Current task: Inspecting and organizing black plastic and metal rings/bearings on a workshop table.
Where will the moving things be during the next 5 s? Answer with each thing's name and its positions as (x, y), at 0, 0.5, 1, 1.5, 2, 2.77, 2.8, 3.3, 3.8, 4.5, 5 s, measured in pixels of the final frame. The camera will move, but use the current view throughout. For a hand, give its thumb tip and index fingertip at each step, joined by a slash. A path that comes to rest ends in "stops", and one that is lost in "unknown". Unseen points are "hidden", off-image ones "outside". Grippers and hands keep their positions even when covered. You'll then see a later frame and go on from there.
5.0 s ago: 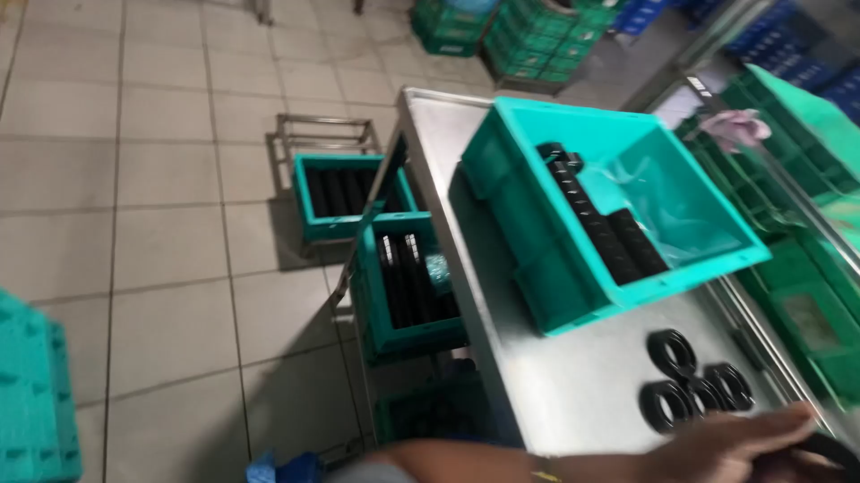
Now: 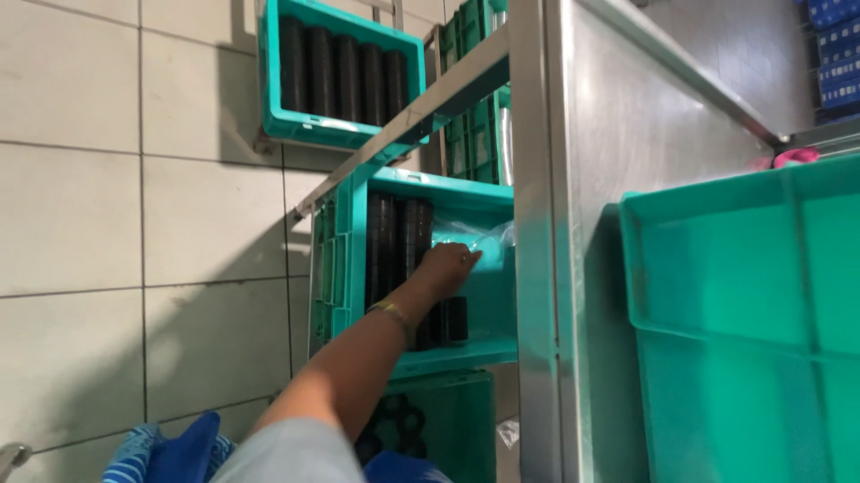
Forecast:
left hand: (476, 266)/(459, 276) (427, 409)/(429, 414) (516, 356)/(525, 351) outside outside outside outside outside outside outside outside

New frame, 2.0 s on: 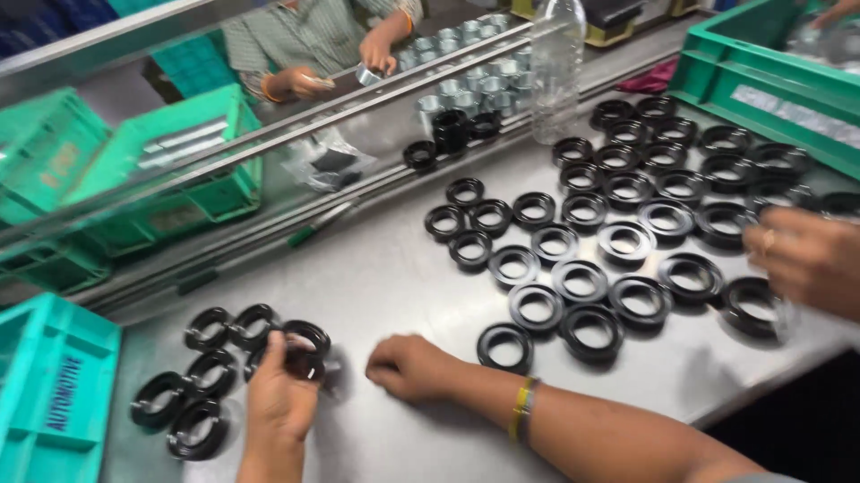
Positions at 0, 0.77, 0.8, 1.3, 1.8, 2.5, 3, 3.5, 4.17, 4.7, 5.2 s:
black ring: (301, 349) (308, 356) (306, 353) (320, 365) (318, 364) (310, 387) (285, 395) (259, 403) stops
black ring: (470, 250) (470, 250) (470, 250) (470, 250) (470, 250) (470, 250) (379, 309) (363, 347) (353, 348) stops
left hand: (294, 337)/(301, 340) (342, 375)/(326, 338) (340, 377)/(323, 340) (346, 391)/(348, 351) (347, 389)/(338, 346) (291, 369)/(320, 355) (313, 392)/(289, 365) (368, 386)/(366, 341) (361, 385)/(351, 328) (355, 356)/(366, 339) (350, 369)/(365, 346)
right hand: (370, 382)/(367, 377) (324, 377)/(313, 321) (324, 372)/(316, 319) (349, 329)/(338, 345) (332, 341)/(326, 335) (353, 356)/(352, 321) (378, 310)/(374, 302) (362, 310)/(350, 323) (362, 307)/(347, 344) (361, 314)/(340, 317) (359, 311)/(344, 337)

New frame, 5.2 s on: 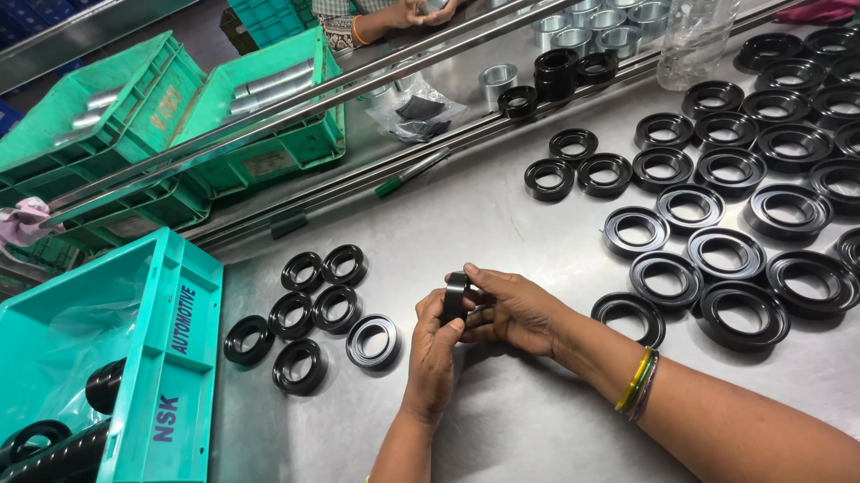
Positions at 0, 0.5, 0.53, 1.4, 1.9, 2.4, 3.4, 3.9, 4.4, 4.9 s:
black ring: (454, 298) (452, 301) (452, 302) (454, 302) (458, 302) (459, 296) (424, 315) (366, 333) (357, 325) (357, 325)
black ring: (550, 178) (550, 178) (550, 178) (550, 178) (550, 178) (550, 178) (537, 183) (531, 232) (459, 309) (454, 307)
left hand: (459, 323)/(474, 301) (451, 323)/(459, 324) (451, 324)/(458, 325) (455, 332)/(466, 317) (467, 335)/(472, 300) (469, 331)/(470, 293) (413, 304)/(419, 288) (425, 312)/(386, 283) (476, 339)/(477, 298) (476, 329)/(475, 295)
right hand: (471, 264)/(450, 289) (462, 276)/(444, 285) (462, 275)/(444, 285) (465, 272)/(446, 282) (462, 276)/(451, 286) (456, 287)/(447, 279) (496, 245)/(510, 189) (526, 250)/(515, 224) (468, 251)/(456, 264) (446, 290)/(442, 258)

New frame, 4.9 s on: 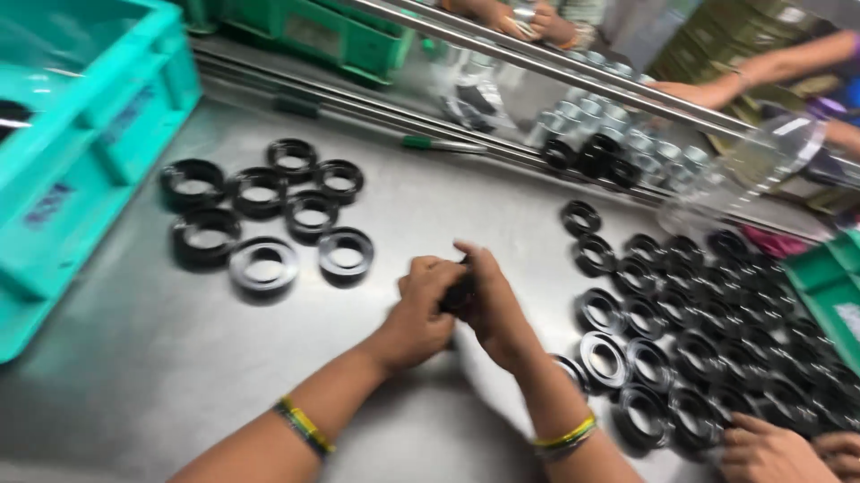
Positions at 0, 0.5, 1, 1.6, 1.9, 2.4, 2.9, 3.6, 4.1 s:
black ring: (457, 288) (435, 287) (443, 294) (432, 271) (443, 276) (387, 277) (335, 277) (332, 299) (332, 299)
black ring: (593, 255) (593, 255) (593, 255) (593, 255) (593, 255) (603, 225) (477, 241) (448, 267) (446, 276)
left hand: (451, 317)/(467, 287) (431, 310)/(434, 277) (439, 326)/(459, 286) (414, 264)/(428, 271) (412, 237)/(446, 251) (442, 298)/(427, 269) (416, 278)/(414, 242) (440, 305)/(457, 275) (435, 308)/(456, 265)
right hand: (460, 270)/(455, 240) (437, 277)/(427, 257) (472, 265)/(435, 268) (462, 256)/(440, 265) (472, 272)/(488, 236) (541, 228)/(586, 198) (474, 272)/(475, 252) (450, 269)/(452, 236) (466, 250)/(435, 264)

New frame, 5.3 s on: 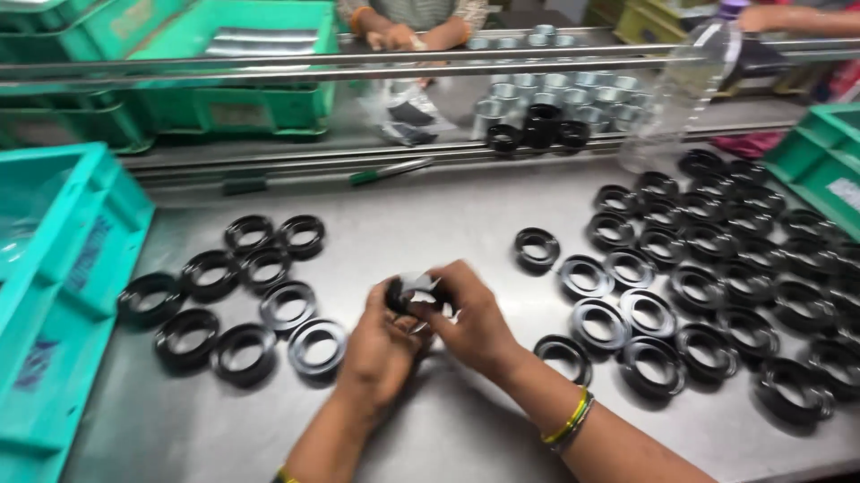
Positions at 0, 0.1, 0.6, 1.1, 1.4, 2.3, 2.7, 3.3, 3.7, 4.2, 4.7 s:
black ring: (418, 295) (413, 306) (391, 290) (368, 274) stops
black ring: (536, 250) (536, 250) (482, 273) (445, 300) (432, 323) (419, 304) (400, 325) (373, 318) (355, 314) stops
black ring: (586, 278) (586, 278) (586, 278) (586, 278) (586, 278) (586, 278) (586, 278) (524, 300) (475, 318) (453, 311) (458, 298)
left hand: (380, 288)/(416, 290) (375, 286)/(411, 281) (406, 312)/(391, 268) (447, 337)/(451, 305) (433, 339)/(440, 295) (389, 295)/(415, 301) (378, 294)/(414, 295) (411, 319)/(396, 285) (466, 355)/(442, 311) (444, 347)/(456, 308) (444, 342)/(456, 300)
right hand: (423, 304)/(432, 285) (436, 312)/(439, 278) (479, 281)/(478, 268) (447, 287)/(444, 271) (438, 283)/(422, 287) (446, 295)/(429, 306) (459, 303)/(472, 255) (531, 294)/(535, 273) (470, 281)/(458, 279) (461, 283)/(440, 292) (453, 286)/(438, 277)

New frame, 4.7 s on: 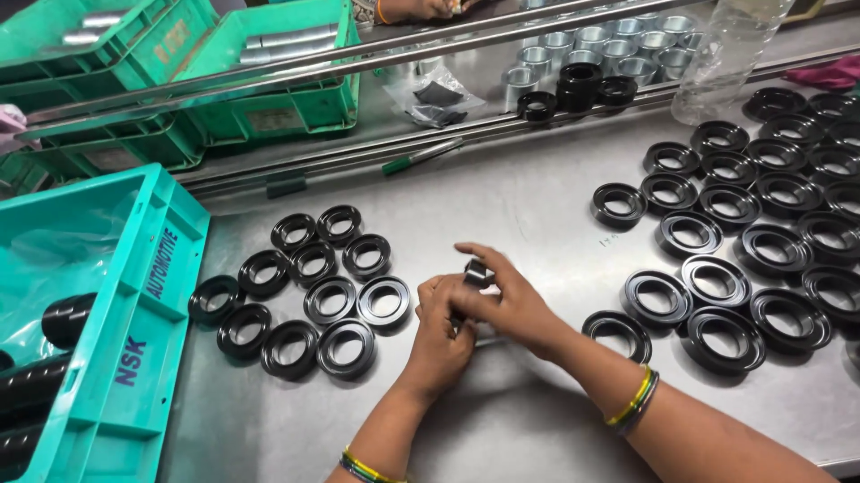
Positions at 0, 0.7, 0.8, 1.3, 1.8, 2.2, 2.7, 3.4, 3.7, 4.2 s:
black ring: (474, 282) (457, 289) (460, 290) (462, 332) (409, 362) (395, 365) stops
black ring: (618, 204) (618, 204) (618, 204) (604, 194) (547, 272) (461, 294) (460, 284) (460, 291) (447, 297) (423, 286)
left hand: (468, 327)/(476, 283) (436, 295)/(449, 289) (422, 283)/(448, 284) (478, 317)/(475, 299) (482, 336)/(470, 311) (479, 331)/(480, 302) (463, 328)/(473, 288) (456, 329)/(463, 284) (449, 318)/(452, 290) (397, 276)/(442, 269)
right hand: (469, 270)/(457, 261) (478, 270)/(464, 284) (469, 270)/(458, 288) (561, 231)/(588, 184) (544, 235)/(532, 233) (491, 238)/(463, 259) (452, 283)/(442, 264) (462, 286)/(455, 265) (470, 263)/(454, 273) (457, 316)/(448, 262)

